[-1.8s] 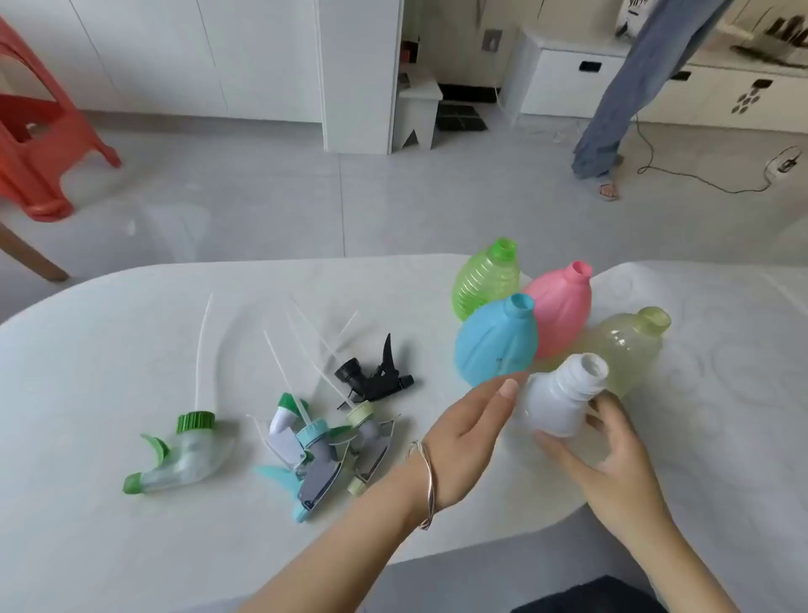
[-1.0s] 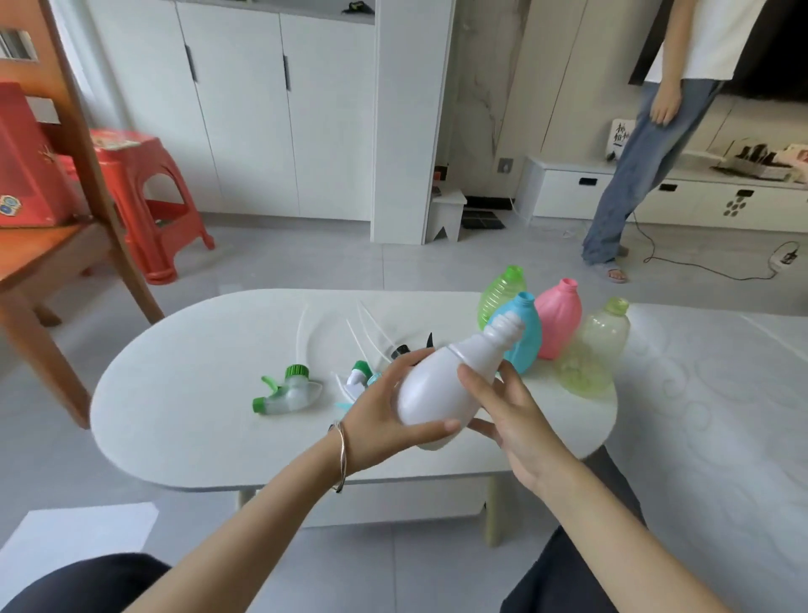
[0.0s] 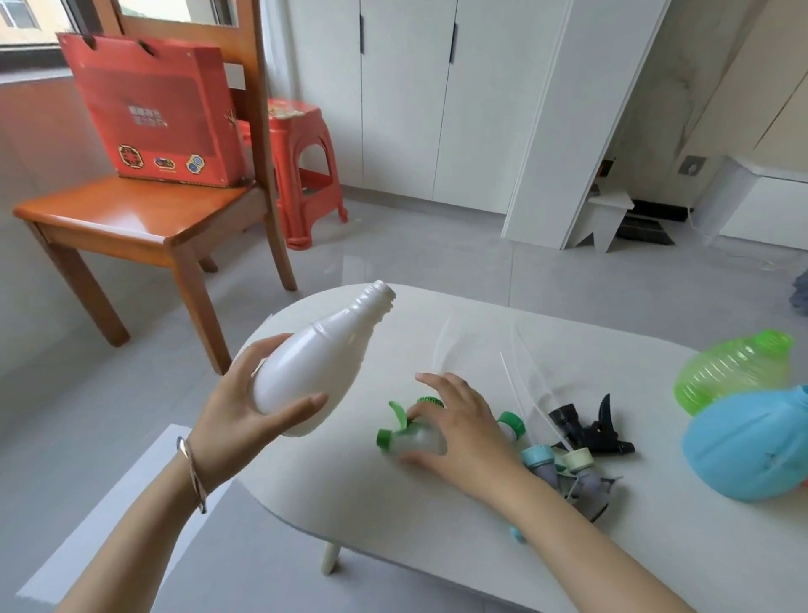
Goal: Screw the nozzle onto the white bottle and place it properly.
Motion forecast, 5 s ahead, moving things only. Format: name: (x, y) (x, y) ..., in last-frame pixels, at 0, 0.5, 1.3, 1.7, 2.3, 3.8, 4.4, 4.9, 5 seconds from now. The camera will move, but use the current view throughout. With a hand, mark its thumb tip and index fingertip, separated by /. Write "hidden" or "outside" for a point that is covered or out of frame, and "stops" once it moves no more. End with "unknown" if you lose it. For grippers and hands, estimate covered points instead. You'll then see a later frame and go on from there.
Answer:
white plastic bottle: (316, 364) (331, 357) (322, 365) (360, 399) (372, 391) (393, 395) (390, 391) (379, 373) (382, 365)
clear spray nozzle with green collar: (414, 435) (506, 344) (555, 342) (522, 356) (506, 352) (514, 343) (510, 329) (503, 304) (492, 283)
left hand: (322, 404)/(305, 338) (335, 392)/(308, 343) (322, 384)/(297, 354) (345, 409)/(341, 366) (352, 409)/(345, 340) (348, 364)/(377, 371) (371, 397)/(378, 366) (350, 381)/(356, 344) (342, 372)/(364, 351)
right hand: (397, 445)/(402, 414) (509, 331)/(491, 314) (568, 320)/(546, 305) (527, 327)/(496, 324) (471, 368)/(472, 337) (487, 355)/(477, 350) (485, 348)/(473, 329) (472, 327)/(463, 305) (445, 347)/(435, 319)

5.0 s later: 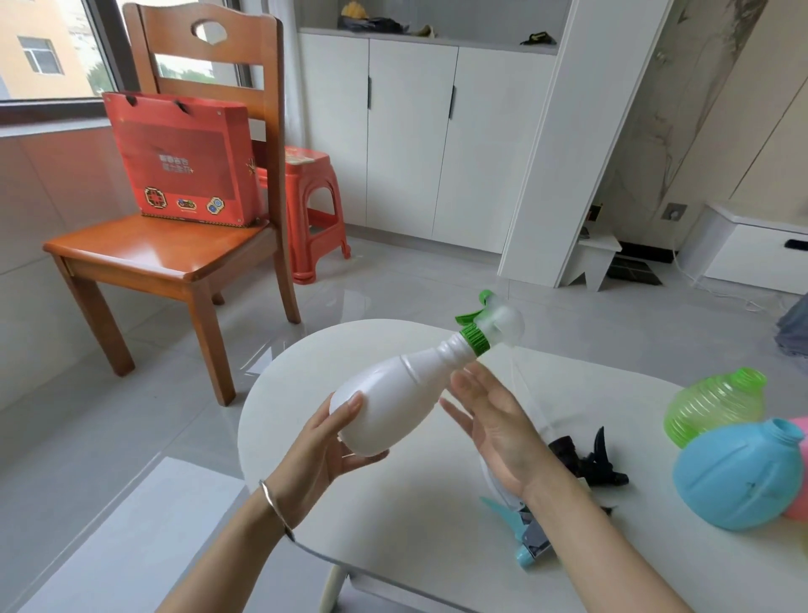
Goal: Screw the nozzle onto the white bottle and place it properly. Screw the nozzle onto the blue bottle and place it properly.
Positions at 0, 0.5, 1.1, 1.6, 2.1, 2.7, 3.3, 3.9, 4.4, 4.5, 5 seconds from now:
white plastic bottle: (395, 396) (344, 327) (320, 321) stops
clear spray nozzle with green collar: (495, 324) (393, 239) (322, 244) (322, 245) (315, 244) stops
blue ribbed bottle: (739, 475) (739, 475) (739, 475) (739, 475) (739, 475) (739, 475) (723, 472) (660, 439) (475, 417) (443, 413) (431, 413)
grey and blue spray nozzle: (532, 535) (532, 535) (532, 535) (532, 535) (532, 535) (532, 535) (532, 535) (532, 535) (532, 535) (532, 535) (545, 524)
left hand: (362, 401)/(379, 382) (344, 353)/(330, 306) (318, 339)/(309, 307) (317, 344)/(293, 303) (340, 377)/(320, 345) (562, 442)/(529, 394) (618, 464)/(588, 414) (655, 466)/(599, 404) (474, 429)/(450, 383) (437, 422)/(424, 382) (420, 416)/(417, 387)
right hand: (454, 380)/(443, 354) (343, 321)/(352, 293) (306, 314)/(317, 290) (313, 311)/(335, 279) (424, 337)/(427, 316) (727, 407)/(754, 371) (707, 456)/(749, 417) (688, 442)/(677, 404) (543, 525)/(545, 432) (531, 548)/(521, 472) (524, 558)/(516, 512)

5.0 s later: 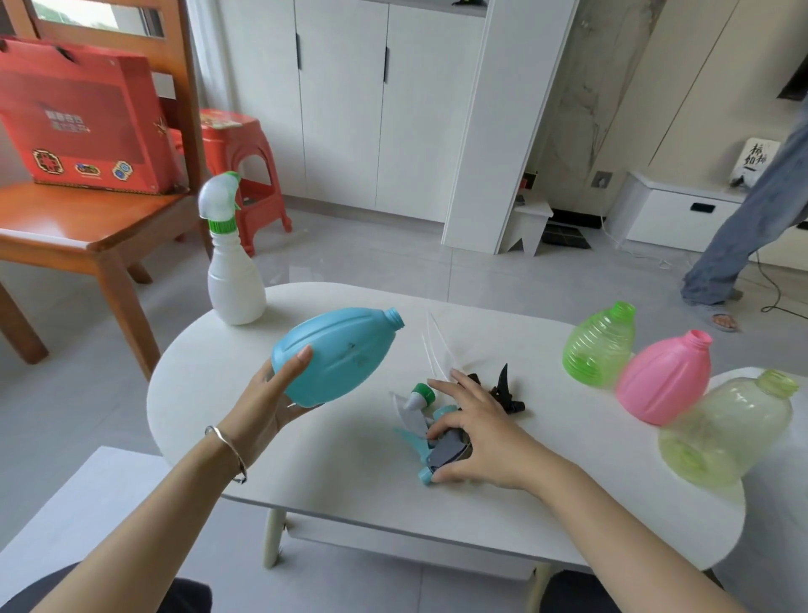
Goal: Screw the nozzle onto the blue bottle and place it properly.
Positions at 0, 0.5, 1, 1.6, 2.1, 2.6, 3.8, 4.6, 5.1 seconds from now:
blue ribbed bottle: (335, 355) (321, 347) (319, 349) (321, 350) (310, 345) (323, 354) (383, 371) (380, 378) (376, 375)
grey and blue spray nozzle: (446, 447) (467, 341) (477, 373) (473, 380) (505, 344) (513, 339) (470, 338) (465, 334) (463, 326)
left hand: (314, 353)/(325, 334) (297, 345)/(310, 329) (296, 346)/(307, 335) (298, 352)/(311, 334) (283, 341)/(296, 330) (295, 345)/(308, 338) (368, 384)/(365, 351) (334, 349)/(363, 347) (341, 354)/(355, 346)
right hand: (424, 476)/(421, 440) (486, 328)/(460, 323) (476, 345)/(464, 342) (458, 376)/(459, 371) (501, 338)/(497, 342) (522, 328)/(510, 329) (443, 354)/(446, 345) (440, 352)/(440, 342) (439, 349)/(435, 336)

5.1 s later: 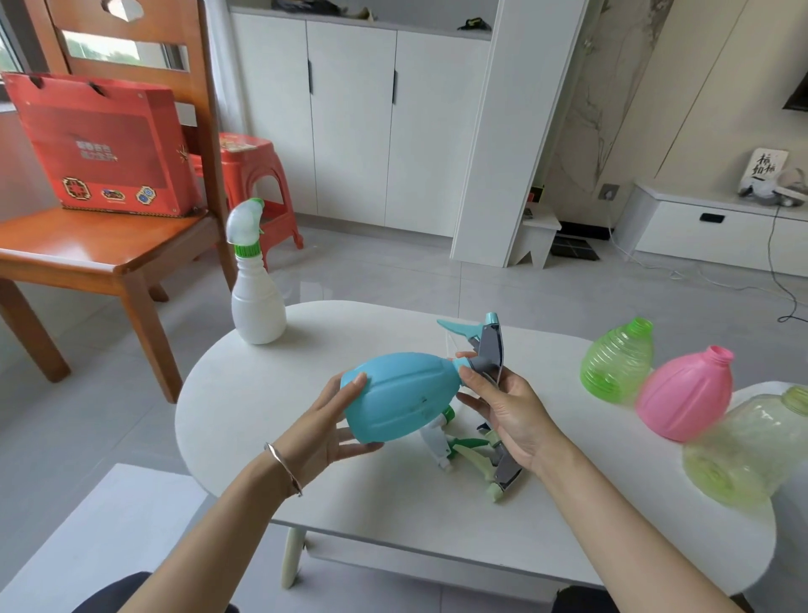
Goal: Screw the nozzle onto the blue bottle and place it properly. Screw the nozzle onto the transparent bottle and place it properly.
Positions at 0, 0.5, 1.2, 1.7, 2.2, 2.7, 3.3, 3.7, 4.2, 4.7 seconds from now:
blue ribbed bottle: (399, 396) (390, 381) (324, 318) stops
grey and blue spray nozzle: (486, 348) (480, 336) (370, 242) (326, 253) (319, 249) stops
transparent yellowish bottle: (747, 450) (747, 450) (747, 450) (747, 450) (747, 450) (747, 450) (747, 450) (747, 450) (779, 450) (620, 403)
left hand: (367, 376)/(378, 367) (362, 381)/(357, 345) (267, 316)/(277, 309) (263, 313)/(224, 286) (276, 306)/(257, 283) (279, 313)/(233, 286) (393, 363)/(365, 326) (556, 394)/(532, 357) (621, 428)/(589, 390) (606, 435)/(567, 380)
right hand: (463, 370)/(457, 356) (455, 360)/(450, 348) (297, 347)/(335, 291) (297, 340)/(334, 291) (294, 333)/(325, 293) (302, 327)/(348, 283) (527, 364)/(569, 303) (717, 374)/outside (717, 424)/(795, 405) (625, 391)/(628, 364)

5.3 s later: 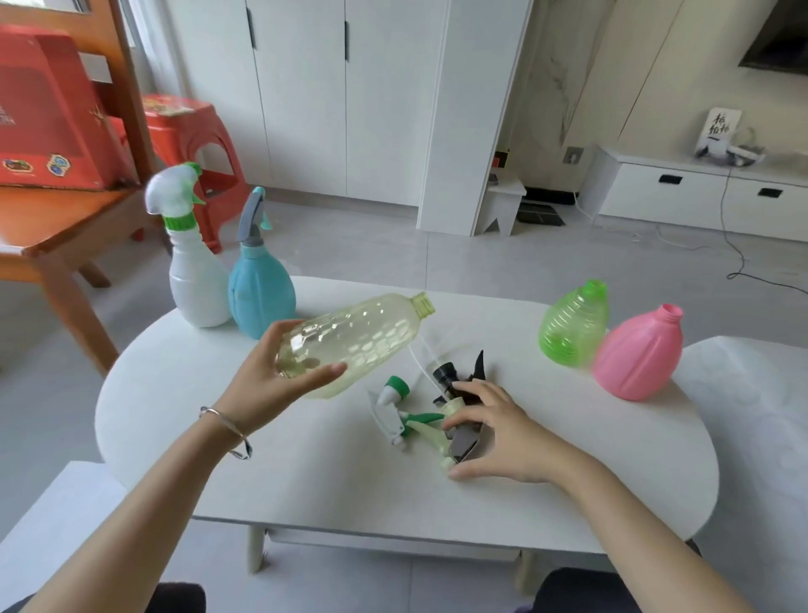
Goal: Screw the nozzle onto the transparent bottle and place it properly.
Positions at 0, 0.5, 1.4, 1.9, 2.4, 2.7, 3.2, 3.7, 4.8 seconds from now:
transparent yellowish bottle: (350, 341) (340, 339) (330, 336) (339, 345) (343, 354) (349, 355) (340, 372) (331, 376) (334, 361)
grey and pale green spray nozzle: (461, 436) (452, 395) (444, 432) (479, 349) (525, 267) (557, 259) (574, 247) (580, 242) (432, 279)
left hand: (340, 369)/(316, 326) (332, 364)/(308, 325) (320, 359)/(296, 326) (329, 369)/(307, 333) (333, 377)/(314, 338) (339, 374)/(323, 347) (321, 383)/(318, 367) (312, 389)/(310, 374) (295, 348)/(322, 362)
right hand: (445, 471)/(435, 424) (429, 402)/(436, 397) (433, 454)/(441, 400) (479, 342)/(478, 348) (519, 268)/(519, 262) (555, 256)/(554, 259) (569, 238)/(558, 235) (576, 234)/(564, 227) (403, 316)/(412, 316)

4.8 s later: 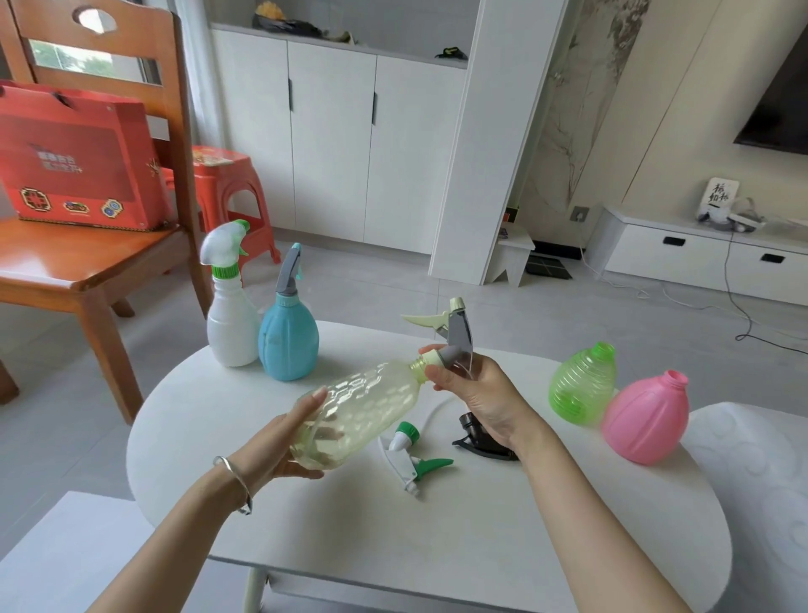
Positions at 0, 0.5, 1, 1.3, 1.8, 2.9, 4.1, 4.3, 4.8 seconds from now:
transparent yellowish bottle: (360, 411) (364, 400) (360, 406) (358, 401) (367, 403) (311, 393) (177, 369) stops
grey and pale green spray nozzle: (453, 337) (462, 351) (457, 358) (459, 353) (465, 352) (404, 312) (187, 283) stops
left hand: (326, 396)/(345, 409) (342, 405)/(325, 364) (330, 391)/(333, 377) (327, 390)/(331, 371) (341, 408)/(323, 357) (263, 370)/(313, 388) (173, 395)/(160, 357) (178, 395)/(159, 357) (182, 397)/(161, 355)
right hand: (425, 371)/(433, 371) (429, 367)/(429, 365) (425, 370)/(424, 375) (428, 368)/(427, 370) (430, 366)/(435, 371) (318, 382)/(327, 344) (150, 360)/(187, 326) (153, 359)/(192, 326) (157, 362)/(198, 322)

